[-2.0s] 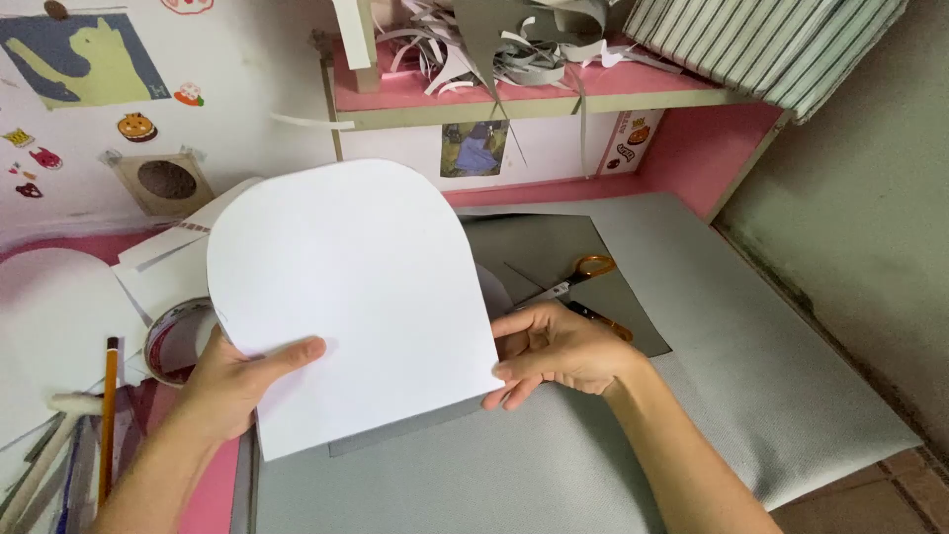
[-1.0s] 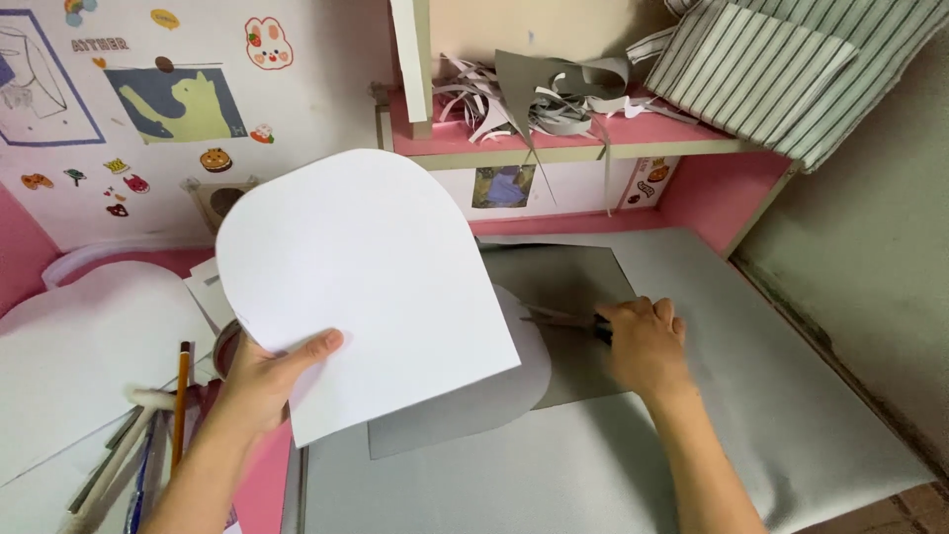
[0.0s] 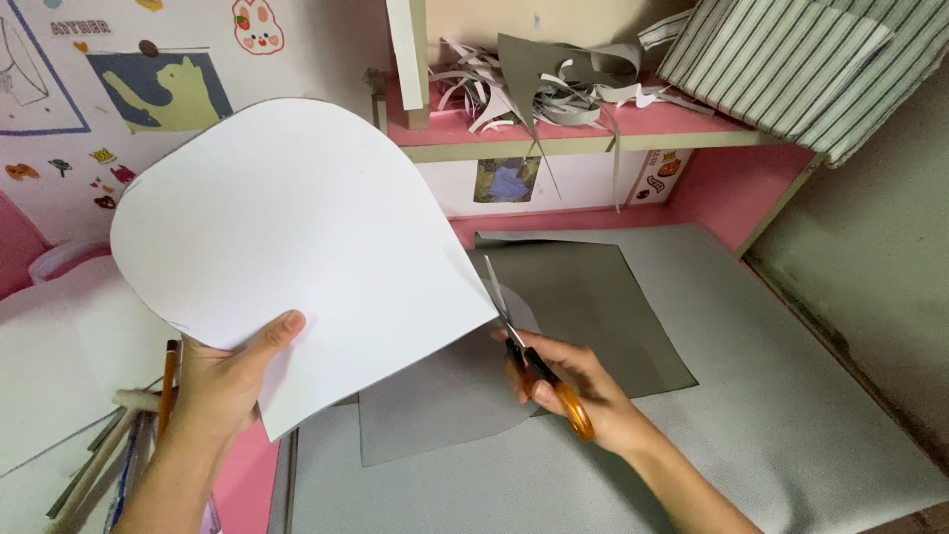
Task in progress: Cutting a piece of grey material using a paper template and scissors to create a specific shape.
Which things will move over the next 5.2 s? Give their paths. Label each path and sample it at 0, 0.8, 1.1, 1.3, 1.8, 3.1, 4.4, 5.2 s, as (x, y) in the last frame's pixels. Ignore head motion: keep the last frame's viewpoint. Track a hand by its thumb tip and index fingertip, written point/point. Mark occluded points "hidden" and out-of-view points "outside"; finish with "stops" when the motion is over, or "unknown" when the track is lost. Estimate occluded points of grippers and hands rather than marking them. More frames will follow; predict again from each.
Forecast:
white paper template with attached grey material: (294, 255) (286, 249) (286, 249) (293, 252) (321, 268) (341, 280) (432, 425) (447, 348)
orange and black handled scissors: (522, 347) (514, 341) (514, 341) (515, 345) (517, 340) (515, 343) (572, 302) (616, 283)
left hand: (299, 319)/(265, 265) (296, 315)/(266, 271) (295, 315)/(270, 275) (299, 320)/(273, 278) (315, 327)/(291, 279) (324, 339)/(301, 280) (384, 435)/(383, 365) (396, 399)/(398, 369)
right hand: (530, 389)/(493, 334) (511, 387)/(498, 328) (510, 390)/(502, 328) (513, 386)/(504, 332) (510, 384)/(506, 322) (506, 383)/(504, 323) (543, 347)/(544, 291) (567, 316)/(587, 268)

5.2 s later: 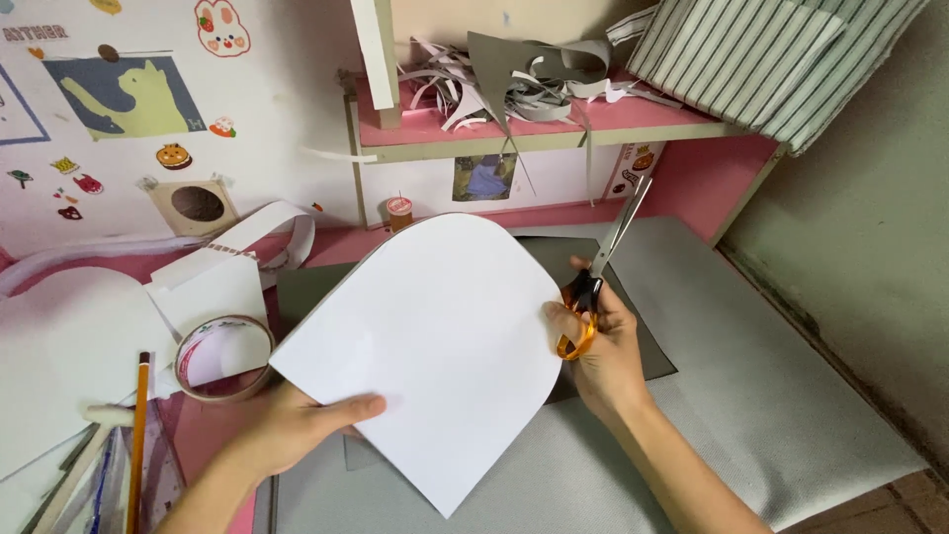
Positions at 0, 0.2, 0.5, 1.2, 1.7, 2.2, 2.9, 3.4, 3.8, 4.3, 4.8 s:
white paper template with attached grey material: (430, 349) (418, 345) (365, 286) (379, 289) (366, 287) (367, 301) (405, 349) (375, 328) (338, 297) (357, 305) (350, 300)
orange and black handled scissors: (593, 277) (596, 276) (547, 300) (525, 319) (520, 315) (537, 318) (575, 291) (581, 291) (520, 333) stops
left hand: (380, 403)/(382, 372) (365, 386)/(361, 354) (328, 356)/(327, 340) (350, 364)/(349, 357) (336, 355)/(335, 337) (324, 361)/(322, 349) (367, 411)/(363, 347) (346, 375)/(321, 316) (324, 354)/(295, 299) (341, 361)/(321, 315) (337, 362)/(319, 322)
right hand: (547, 312)/(566, 264) (554, 303)/(570, 260) (520, 330)/(520, 287) (497, 346)/(499, 303) (498, 350)/(499, 300) (538, 352)/(516, 350) (525, 334)/(542, 287) (542, 311)/(551, 279) (499, 361)/(499, 344) (494, 355)/(498, 338) (492, 353)/(490, 331)

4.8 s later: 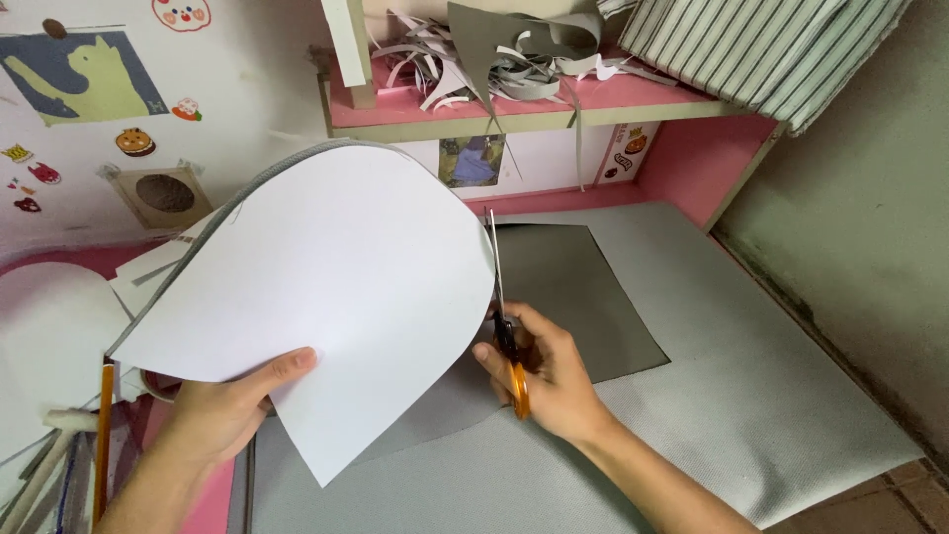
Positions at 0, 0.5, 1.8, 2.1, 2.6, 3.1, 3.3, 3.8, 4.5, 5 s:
white paper template with attached grey material: (325, 294) (328, 296) (318, 303) (325, 306) (317, 304) (304, 307) (296, 306) (314, 315) (315, 318) (302, 317)
left hand: (310, 360)/(292, 317) (312, 362)/(299, 331) (303, 368)/(289, 331) (304, 370)/(301, 361) (303, 364)/(290, 364) (282, 370)/(273, 351) (274, 369)/(263, 344) (288, 373)/(285, 362) (287, 377)/(284, 367) (277, 373)/(268, 359)
right hand: (475, 349)/(474, 325) (481, 346)/(485, 338) (483, 351)/(481, 340) (485, 349)/(481, 335) (484, 353)/(481, 329) (486, 359)/(480, 337) (484, 362)/(477, 339) (483, 358)/(482, 352) (487, 363)/(479, 344) (483, 365)/(474, 341)

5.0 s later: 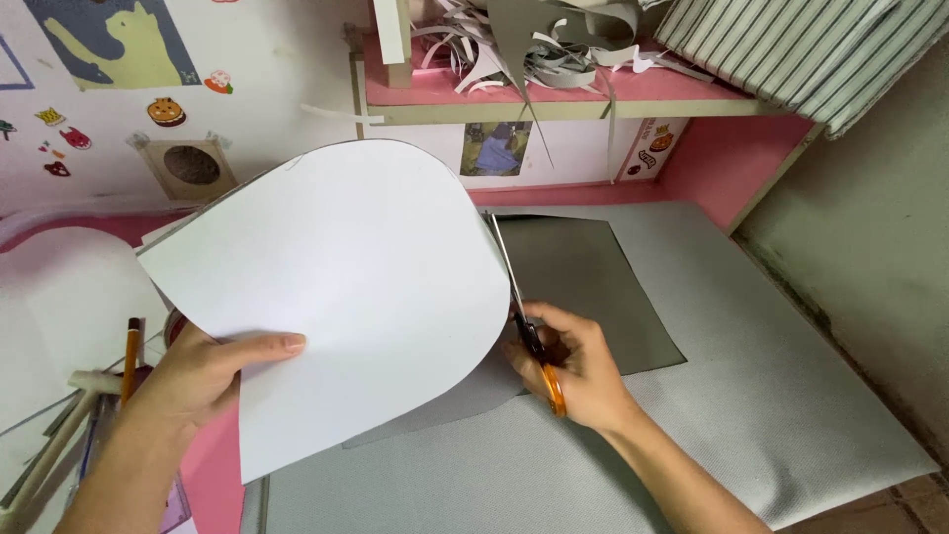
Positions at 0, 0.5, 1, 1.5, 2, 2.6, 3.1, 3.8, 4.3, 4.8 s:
white paper template with attached grey material: (326, 294) (314, 293) (325, 303) (321, 305) (332, 313) (332, 314) (335, 317) (332, 315) (333, 315) (340, 320)
left hand: (301, 347)/(292, 333) (290, 332)/(285, 316) (307, 337)/(301, 320) (300, 335)/(299, 323) (305, 339)/(304, 322) (303, 339)/(298, 294) (309, 340)/(306, 320) (308, 341)/(304, 315) (309, 340)/(300, 302) (315, 342)/(312, 324)

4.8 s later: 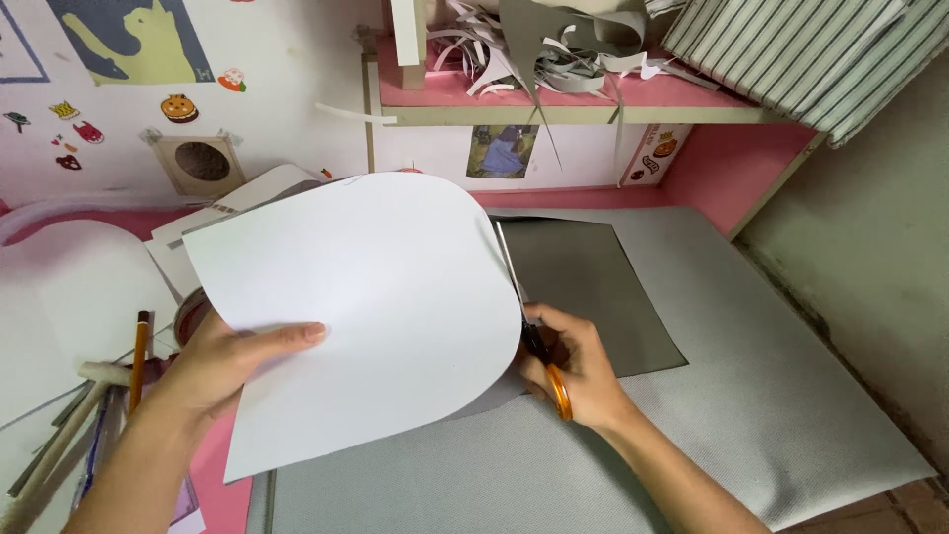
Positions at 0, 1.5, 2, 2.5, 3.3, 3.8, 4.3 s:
white paper template with attached grey material: (351, 316) (364, 323) (369, 332) (366, 328) (371, 345) stops
left hand: (327, 337)/(324, 320) (329, 343)/(324, 304) (334, 349)/(322, 286) (333, 346)/(324, 290) (332, 355)/(330, 297) (320, 323)/(313, 277) (323, 327)/(324, 290)
right hand: (512, 358)/(496, 334) (523, 362)/(502, 325) (516, 357)/(499, 321) (529, 359)/(500, 318) (515, 353)/(500, 311) (513, 355)/(501, 311) (514, 350)/(506, 323)

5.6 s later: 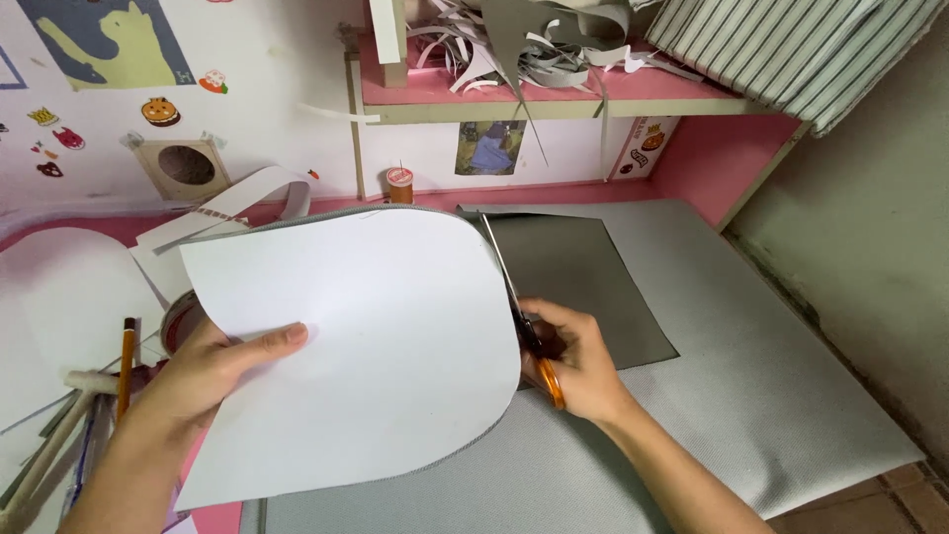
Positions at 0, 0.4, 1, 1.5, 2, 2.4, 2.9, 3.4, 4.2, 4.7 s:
white paper template with attached grey material: (350, 352) (340, 351) (322, 355) (335, 360) (336, 365) (328, 366) (325, 366) (334, 373) stops
left hand: (308, 335)/(305, 290) (296, 335)/(298, 286) (276, 332)/(281, 278) (292, 339)/(301, 289) (293, 342)/(304, 298) (286, 341)/(300, 297) (283, 340)/(294, 297) (289, 347)/(303, 297) stops
right hand: (502, 351)/(494, 315) (513, 356)/(499, 315) (517, 366)/(488, 330) (510, 365)/(493, 352) (512, 360)/(487, 341) (507, 362)/(483, 331) (506, 362)/(480, 333) (494, 364)/(495, 346) (505, 364)/(485, 338) (502, 362)/(481, 333)

